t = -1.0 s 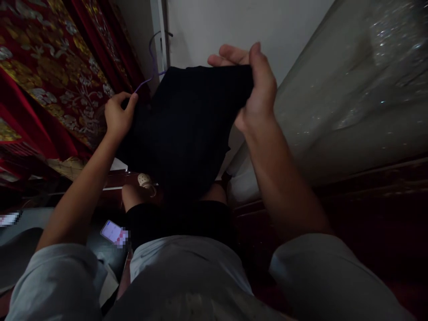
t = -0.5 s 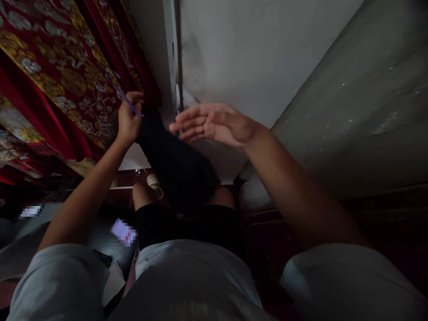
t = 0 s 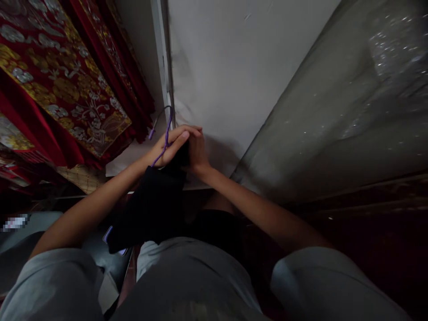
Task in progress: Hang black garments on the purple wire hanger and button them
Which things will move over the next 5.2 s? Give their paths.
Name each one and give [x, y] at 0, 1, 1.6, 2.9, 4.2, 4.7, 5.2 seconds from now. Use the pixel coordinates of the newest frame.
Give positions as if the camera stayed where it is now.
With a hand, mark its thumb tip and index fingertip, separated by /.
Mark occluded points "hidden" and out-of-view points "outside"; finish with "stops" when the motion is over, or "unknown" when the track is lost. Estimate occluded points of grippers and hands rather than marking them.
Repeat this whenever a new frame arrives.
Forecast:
black short-sleeved garment: [155, 203] [181, 149] [185, 149] [182, 151] [176, 149] [179, 154] [175, 152]
purple wire hanger: [165, 147] [172, 91] [175, 93] stops
left hand: [191, 131]/[201, 140] [170, 162]/[176, 148] [181, 182]/[182, 186] [184, 186]/[185, 187] [171, 118]/[168, 121] [185, 106]/[181, 115] [133, 161]/[139, 165]

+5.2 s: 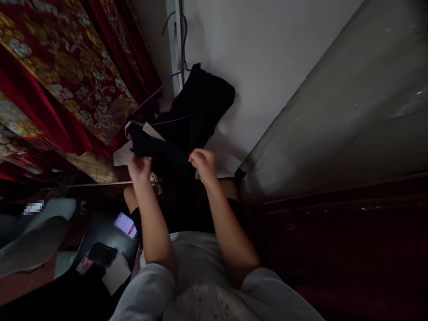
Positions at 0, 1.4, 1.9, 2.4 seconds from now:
black short-sleeved garment: [184, 138] [189, 153] [188, 159] [187, 155]
left hand: [140, 148]/[147, 152] [172, 170]/[170, 163] [149, 154]/[148, 154] [154, 121]/[158, 113]

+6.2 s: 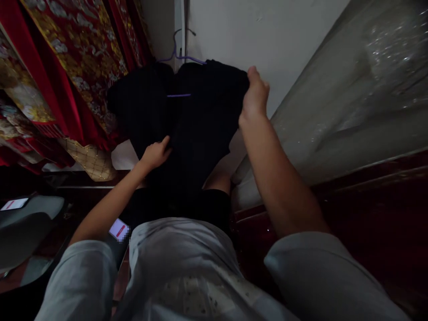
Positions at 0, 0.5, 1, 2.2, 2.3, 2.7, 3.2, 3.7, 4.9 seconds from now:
black short-sleeved garment: [182, 125] [189, 141] [190, 142] [187, 141] [187, 140] [186, 140] [186, 139] [188, 138] [183, 134]
purple wire hanger: [176, 59] [182, 90] stops
left hand: [170, 152]/[169, 142] [185, 169]/[176, 160] [187, 175]/[188, 175] [189, 175]/[188, 176] [187, 175]/[187, 176] [192, 177]/[191, 181] [196, 184]/[195, 187] [193, 174]/[192, 178] [150, 39]/[147, 47]

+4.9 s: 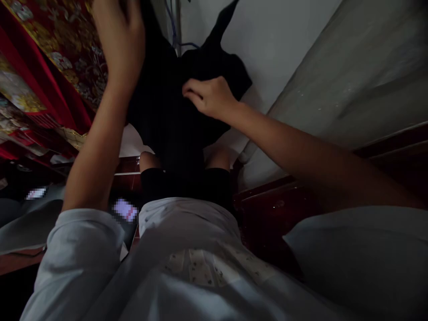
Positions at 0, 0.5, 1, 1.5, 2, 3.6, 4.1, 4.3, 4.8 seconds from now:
black short-sleeved garment: [179, 111] [180, 112] [179, 139] [184, 141] [179, 137] [201, 103] [191, 112] [183, 103] [159, 142]
purple wire hanger: [177, 45] [177, 45] [177, 45] [177, 45] [177, 45] [167, 43] [167, 44] [150, 30] [122, 76]
left hand: outside [136, 125]/[128, 127] [167, 102]/[165, 106] unknown
right hand: [185, 93]/[181, 93] [180, 125]/[177, 126] [177, 128]/[178, 121] [175, 104]/[185, 104] [196, 96]/[194, 98] [231, 13]/[220, 42] unknown

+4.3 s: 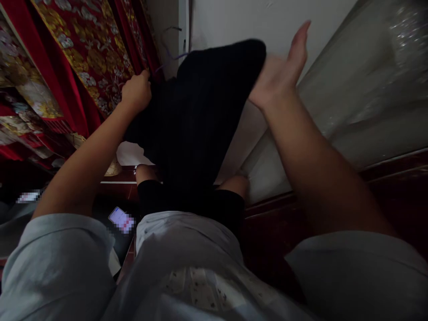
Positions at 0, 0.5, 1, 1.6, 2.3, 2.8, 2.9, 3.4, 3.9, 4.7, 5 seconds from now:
black short-sleeved garment: [191, 120] [166, 154] [164, 154] [185, 122] [186, 133] [190, 133] [191, 132] [191, 132] [189, 130] [191, 135] [192, 129]
purple wire hanger: [169, 61] [141, 93] [180, 93] [187, 60] [191, 77] stops
left hand: [148, 86]/[148, 82] [161, 102]/[165, 103] [168, 104]/[172, 93] [176, 139]/[182, 117] [175, 149]/[177, 147] [180, 164]/[180, 161] [183, 162]/[183, 162] [182, 162]/[178, 163] [180, 164]/[183, 161] [191, 164]/[188, 166] [196, 164]/[195, 165]
right hand: [296, 16]/[229, 59] [181, 128]/[174, 102] [198, 127]/[200, 105] [205, 95]/[217, 76] [185, 157]/[186, 154] [183, 160]/[188, 158] [184, 159]/[189, 158] [187, 158]/[183, 158] [184, 157]/[187, 157] [196, 117]/[194, 118] [195, 91]/[197, 95]

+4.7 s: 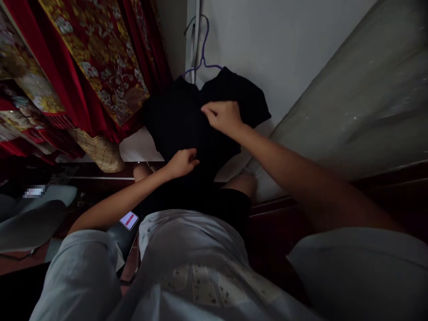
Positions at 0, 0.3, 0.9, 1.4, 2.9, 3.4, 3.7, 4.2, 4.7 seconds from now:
black short-sleeved garment: [197, 129] [198, 123] [207, 131] [185, 126] [192, 149] [201, 146] [193, 149] [190, 142] [196, 132]
left hand: [197, 160]/[193, 162] [202, 160]/[201, 161] [211, 79]/[209, 84] [137, 95]/[140, 97] [172, 160]/[168, 160] [159, 121]/[153, 127] [168, 98]/[166, 94] [149, 116]/[144, 121] [153, 91]/[155, 90]
right hand: [202, 110]/[200, 111] [203, 81]/[205, 85] [213, 92]/[211, 96] [194, 137]/[196, 139] [201, 112]/[197, 113] [229, 99]/[237, 102] [213, 113]/[221, 111] [210, 107]/[221, 106] [215, 109]/[222, 106]

